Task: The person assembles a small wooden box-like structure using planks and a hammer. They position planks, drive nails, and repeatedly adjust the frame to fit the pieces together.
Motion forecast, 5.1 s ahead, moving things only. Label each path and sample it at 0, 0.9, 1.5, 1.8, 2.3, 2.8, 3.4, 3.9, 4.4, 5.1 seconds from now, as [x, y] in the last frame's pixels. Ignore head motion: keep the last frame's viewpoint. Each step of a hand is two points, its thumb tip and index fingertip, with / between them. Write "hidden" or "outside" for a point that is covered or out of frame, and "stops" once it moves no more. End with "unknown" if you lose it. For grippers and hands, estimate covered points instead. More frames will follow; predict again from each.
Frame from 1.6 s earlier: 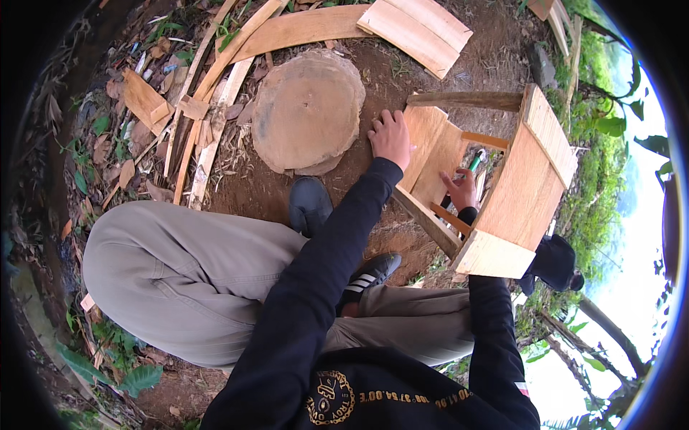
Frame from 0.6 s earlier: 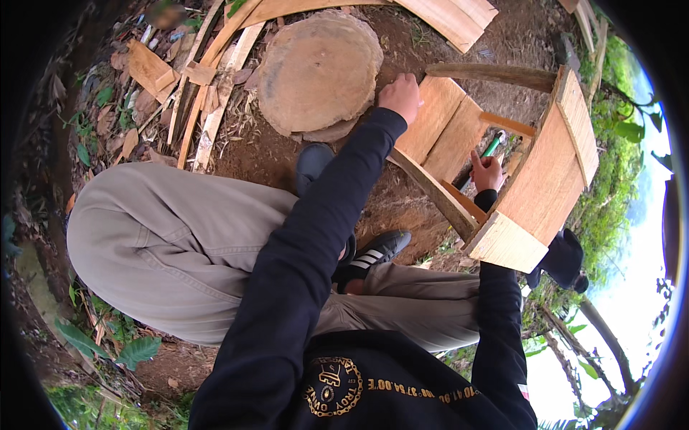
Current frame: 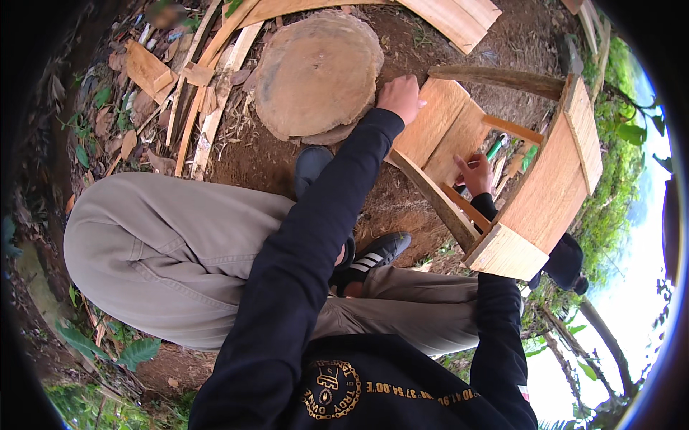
speckled brown wooden plank: [459, 144] [458, 140] [456, 143] [457, 140] [458, 143] [464, 145] [464, 150] [463, 153] [469, 157] [457, 178]
left hand: [424, 100]/[413, 92] [408, 107]/[408, 101] [387, 156]/[390, 123] [393, 156]/[396, 117] [392, 156]/[395, 116] [396, 155]/[400, 121] [389, 152]/[402, 114] [388, 152]/[401, 117] [395, 157]/[404, 112] [394, 157]/[402, 123]
right hand: [456, 156]/[468, 159] [453, 153]/[466, 157] [421, 223]/[433, 227] [420, 179]/[433, 161] [421, 174]/[430, 162] [417, 171]/[430, 153] [423, 167]/[434, 159] [416, 171]/[428, 157] [419, 169]/[434, 152] [432, 106]/[471, 84]

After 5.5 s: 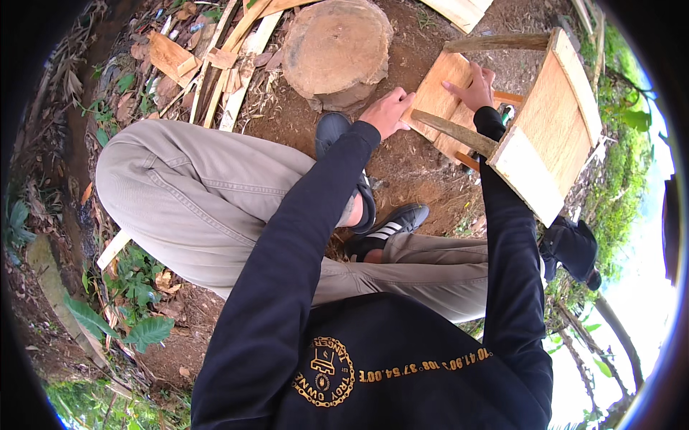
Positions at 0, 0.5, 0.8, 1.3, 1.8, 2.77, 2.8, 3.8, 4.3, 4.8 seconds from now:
wide pale wooden plank: [438, 95] [440, 96] [439, 96] [441, 98] [438, 87] [404, 119] [405, 118] [398, 118] [424, 85] [424, 85]
left hand: [408, 128]/[414, 96] [409, 130]/[414, 98] [409, 131]/[413, 99] [411, 132]/[416, 99] [409, 125]/[416, 106] [400, 118]/[406, 106] [400, 118]/[406, 106] [398, 126]/[402, 103] outside outside
right hand: [443, 84]/[472, 61] [448, 83]/[478, 64] [446, 85]/[477, 65] [449, 85]/[479, 67] [427, 142]/[428, 129] [417, 152]/[427, 135] [417, 152]/[428, 135] [410, 155]/[421, 125] [414, 156]/[416, 140] [414, 176]/[414, 157]

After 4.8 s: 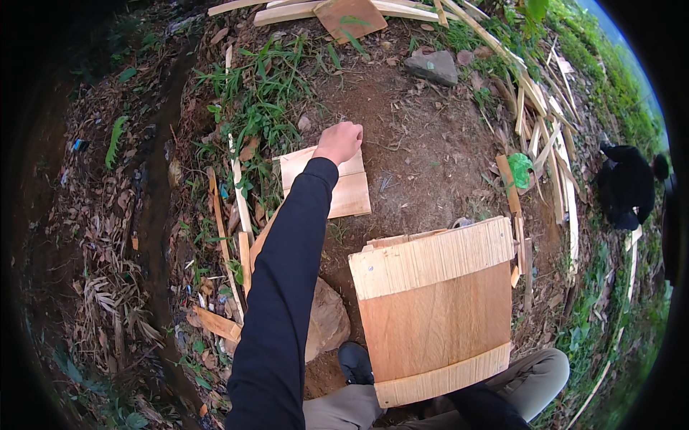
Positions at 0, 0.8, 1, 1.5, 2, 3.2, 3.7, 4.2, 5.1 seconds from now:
wide pale wooden plank: [388, 242] [388, 242] [388, 242] [388, 242] [388, 242] [388, 242] [404, 261] [404, 262] [400, 268]
speckled brown wooden plank: [426, 234] [426, 234] [426, 234] [447, 247] [443, 248] hidden [419, 284] stops
left hand: [358, 140]/[357, 138] [390, 180]/[382, 173] [389, 174]/[381, 170] [309, 230]/[306, 223] [259, 377]/[257, 364] [379, 352]/[380, 346] [381, 320]/[382, 317] stops
right hand: [425, 341]/[419, 325] [425, 343]/[419, 326] [426, 344]/[419, 327] [422, 333]/[418, 316] [425, 320]/[415, 295] [418, 324]/[413, 307] [400, 320]/[397, 308] [403, 315]/[398, 309] [407, 320]/[405, 304]

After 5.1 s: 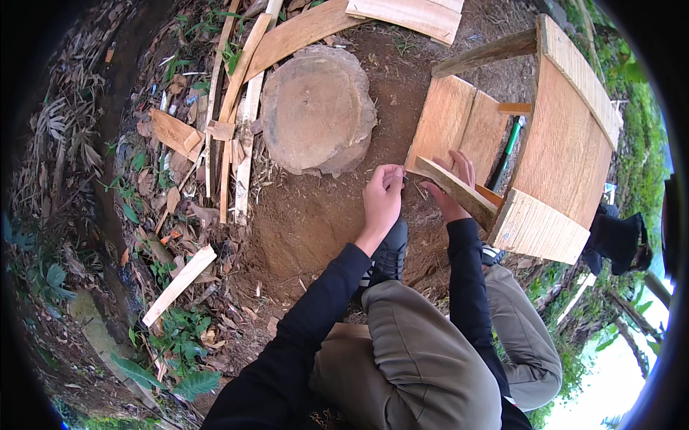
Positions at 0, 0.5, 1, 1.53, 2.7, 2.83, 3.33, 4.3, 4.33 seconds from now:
wooden frame with four legs: [544, 148] [544, 148] [544, 148] [544, 148] [544, 148] [544, 148] [539, 115] [598, 50] [600, 51]
wide pale wooden plank: [440, 123] [442, 122] [443, 123] [444, 125] [438, 124] [434, 123] [447, 130] [498, 93] [501, 92]
speckled brown wooden plank: [483, 138] [483, 138] [483, 138] [483, 138] hidden hidden [487, 164] [552, 126] [555, 126]
left hand: [399, 171]/[401, 169] [400, 170]/[402, 169] [400, 171]/[402, 170] [389, 165]/[397, 173] [413, 183]/[397, 158] [413, 184]/[398, 160] [410, 165]/[415, 138] [466, 97]/[470, 66] [472, 91]/[474, 60]
right hand: [428, 181]/[438, 160] [429, 173]/[434, 158] [430, 169]/[431, 156] [489, 209]/[498, 200] [477, 193]/[484, 183] [475, 193]/[483, 183] [488, 187]/[494, 175] [541, 150]/[551, 126] [544, 145]/[554, 124]

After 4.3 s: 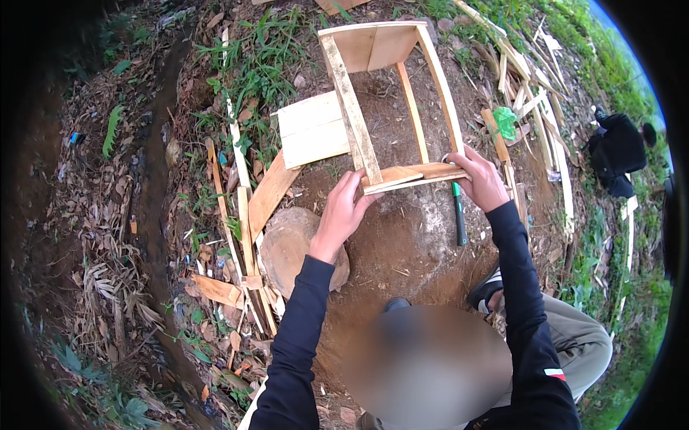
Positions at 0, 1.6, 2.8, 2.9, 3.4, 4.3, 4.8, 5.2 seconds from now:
wooden frame with four legs: [390, 101] [438, 317] [398, 286] [391, 283] [374, 263] [387, 264] [386, 256] [386, 256]
wide pale wooden plank: [393, 176] [407, 285] [417, 273] [418, 276] [403, 261] [402, 281] [396, 266] [411, 266]
speckled brown wooden plank: [436, 171] [480, 283] [476, 294] [470, 297] [454, 294] [455, 290] [457, 278] [457, 288]
left hand: [375, 193]/[363, 169] [369, 215]/[371, 235] [329, 265]/[338, 274] [356, 311]/[355, 299] [398, 325]/[384, 290] [380, 291]/[394, 281] [374, 287]/[386, 275] [386, 284]/[400, 272]
right hand: [459, 178]/[452, 157] [475, 205]/[466, 199] [396, 218]/[396, 174] [399, 221]/[401, 176] [398, 210]/[402, 167] [387, 206]/[391, 163] [389, 201]/[392, 161] [392, 210]/[391, 169]

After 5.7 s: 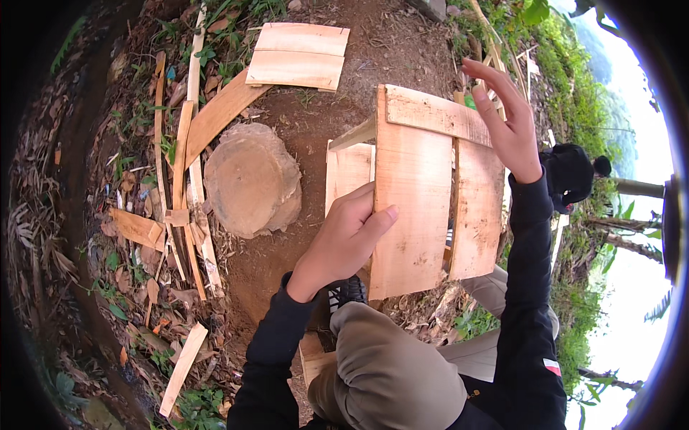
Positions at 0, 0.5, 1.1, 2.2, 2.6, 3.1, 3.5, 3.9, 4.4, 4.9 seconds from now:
wide pale wooden plank: [412, 202] [402, 207] [398, 206] [396, 207] [387, 205] [387, 205] [388, 203] [396, 206] [396, 207] [390, 211]
speckled brown wooden plank: [477, 204] [476, 209] [506, 213] [476, 230] [471, 232] [465, 232] [467, 232] [467, 232] [466, 229] [458, 234]
narrow wooden cross strip: [441, 115] [441, 115] [444, 121] [420, 120] [417, 118] [412, 117] [418, 117] [425, 120] stops
left hand: [393, 211]/[400, 204] [381, 194]/[388, 206] [376, 193]/[384, 203] [377, 188]/[385, 199] [369, 186]/[377, 192] [364, 180]/[373, 188] [367, 183]/[374, 191] [375, 185]/[386, 193] [374, 187]/[384, 195] [367, 183]/[378, 188]
right hand: [475, 97]/[473, 72] [491, 200]/[495, 184] [504, 163]/[522, 138] [432, 116]/[434, 100] [431, 114]/[432, 98] [429, 113]/[433, 99] [413, 130]/[430, 97] [414, 134]/[431, 96] [401, 126]/[417, 93] [379, 125]/[398, 89]

